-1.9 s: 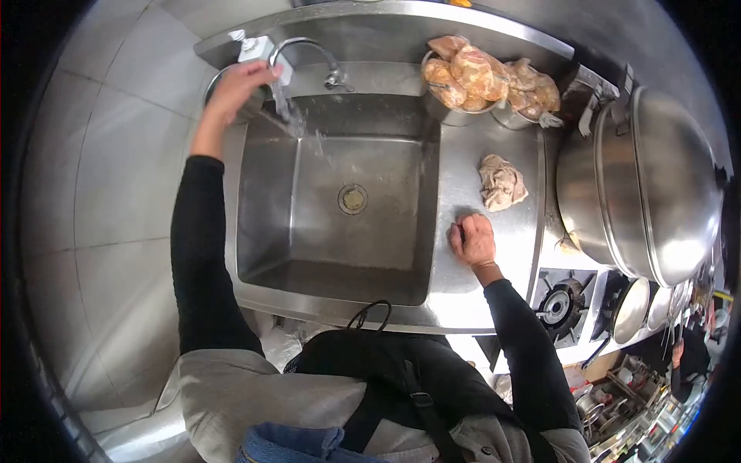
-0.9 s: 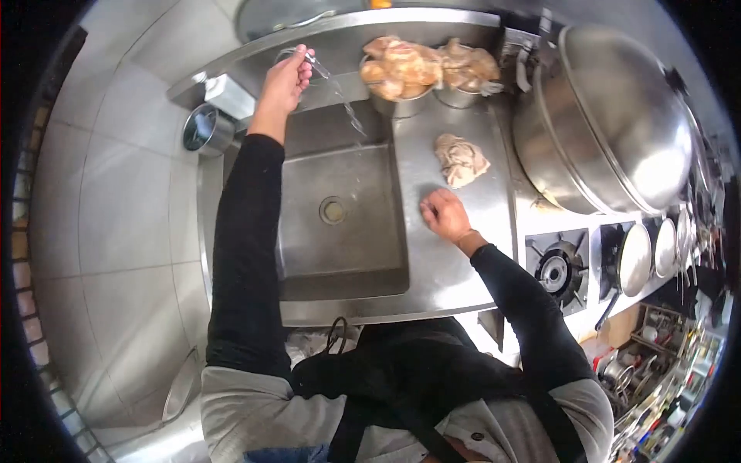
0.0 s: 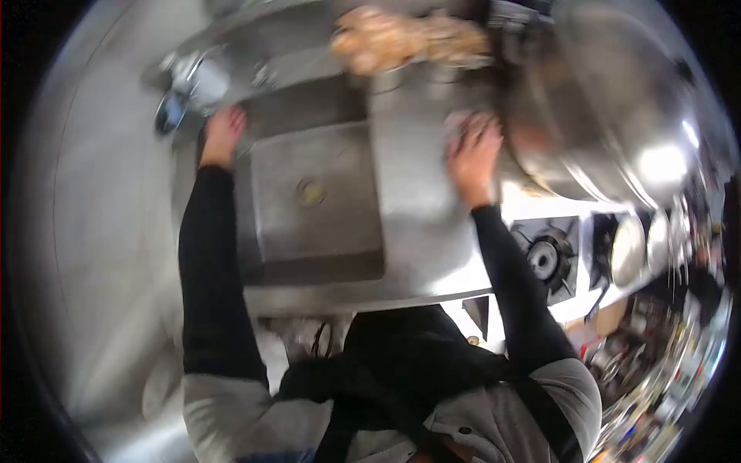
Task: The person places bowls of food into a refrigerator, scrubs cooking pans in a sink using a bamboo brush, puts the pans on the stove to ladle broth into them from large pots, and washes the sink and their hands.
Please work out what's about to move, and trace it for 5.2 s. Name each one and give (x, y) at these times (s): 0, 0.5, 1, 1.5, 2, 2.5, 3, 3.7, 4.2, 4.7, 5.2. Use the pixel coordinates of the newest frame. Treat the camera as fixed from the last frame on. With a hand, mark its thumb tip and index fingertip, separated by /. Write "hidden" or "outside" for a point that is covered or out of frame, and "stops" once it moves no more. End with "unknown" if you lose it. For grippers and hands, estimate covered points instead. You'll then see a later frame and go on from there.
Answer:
round mesh sink strainer: (309, 192) (309, 192) (315, 188) (248, 265) (275, 306) (296, 334) (313, 354) (241, 130) (236, 128) (215, 120) (278, 152)
crumpled beige dishcloth: (465, 126) (431, 97) (431, 97) (431, 107) (433, 97) (423, 108) (425, 109) (430, 102) (433, 118) stops
left hand: (227, 105)/(234, 105) (293, 191)/(294, 193) (306, 191)/(306, 190) (245, 279)/(244, 274) (297, 344)/(295, 342) (299, 333)/(296, 333) (313, 366)/(306, 368) (234, 132)/(232, 135) (216, 137)/(220, 131) (198, 163)/(210, 159) (269, 150)/(261, 143)
right hand: (452, 143)/(475, 122) (404, 128)/(426, 104) (403, 128)/(424, 102) (404, 135)/(424, 103) (414, 126)/(431, 98) (410, 132)/(408, 108) (405, 136)/(422, 103) (405, 130)/(425, 103) (358, 129)/(371, 98) (213, 127)/(213, 116) (303, 143)/(305, 139)

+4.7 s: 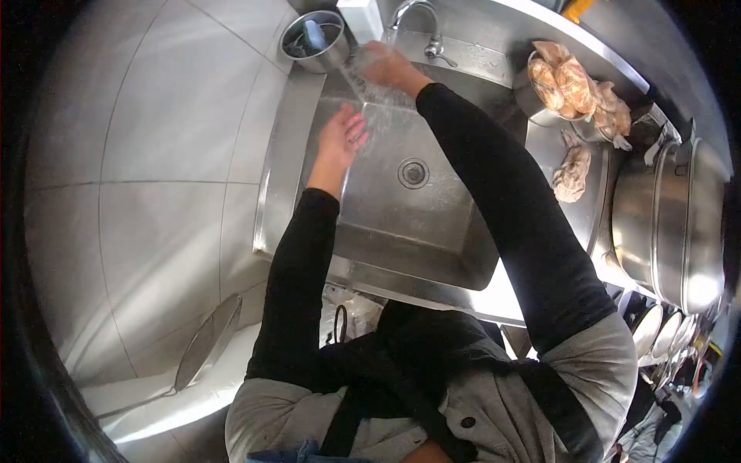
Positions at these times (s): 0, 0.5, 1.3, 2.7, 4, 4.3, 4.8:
round mesh sink strainer: (364, 66) (407, 125) (414, 173) stops
crumpled beige dishcloth: (572, 169) (572, 169) (580, 295) (516, 309) (402, 99) (358, 77) (404, 83)
left hand: (342, 104)/(351, 105) (404, 122)/(395, 110) (543, 288)/(561, 268) (506, 323)/(514, 316) (388, 67)/(387, 64) (350, 74)/(362, 73) (380, 58)/(395, 56)
right hand: (362, 72)/(365, 61) (484, 147)/(485, 142) (578, 301)/(592, 290) (564, 310)/(576, 294) (385, 78)/(393, 62) (358, 83)/(364, 65) (399, 68)/(414, 54)

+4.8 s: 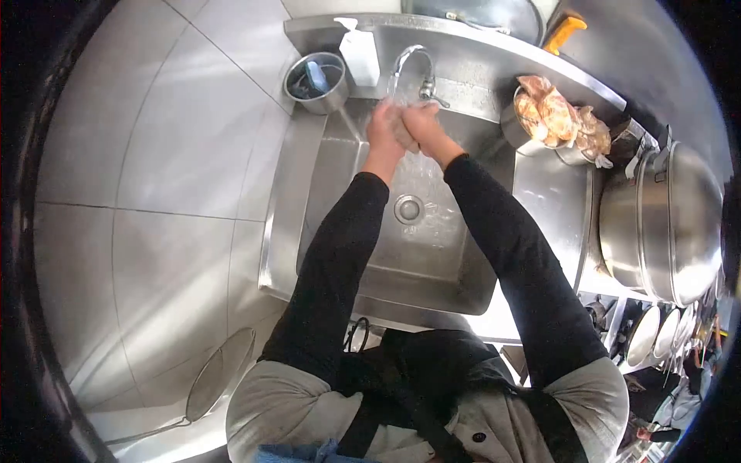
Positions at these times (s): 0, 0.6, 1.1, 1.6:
crumpled beige dishcloth: (402, 125) (397, 133) (540, 229) (549, 257)
small steel pot holding a blue sponge: (317, 82) (317, 82) (317, 80) (402, 157)
left hand: (381, 101)/(394, 99) (399, 112)/(399, 118) (309, 93)/(313, 97) (381, 163)/(377, 159)
right hand: (398, 110)/(410, 96) (394, 146)/(394, 131) (529, 234)/(547, 217) (536, 264)/(567, 253)

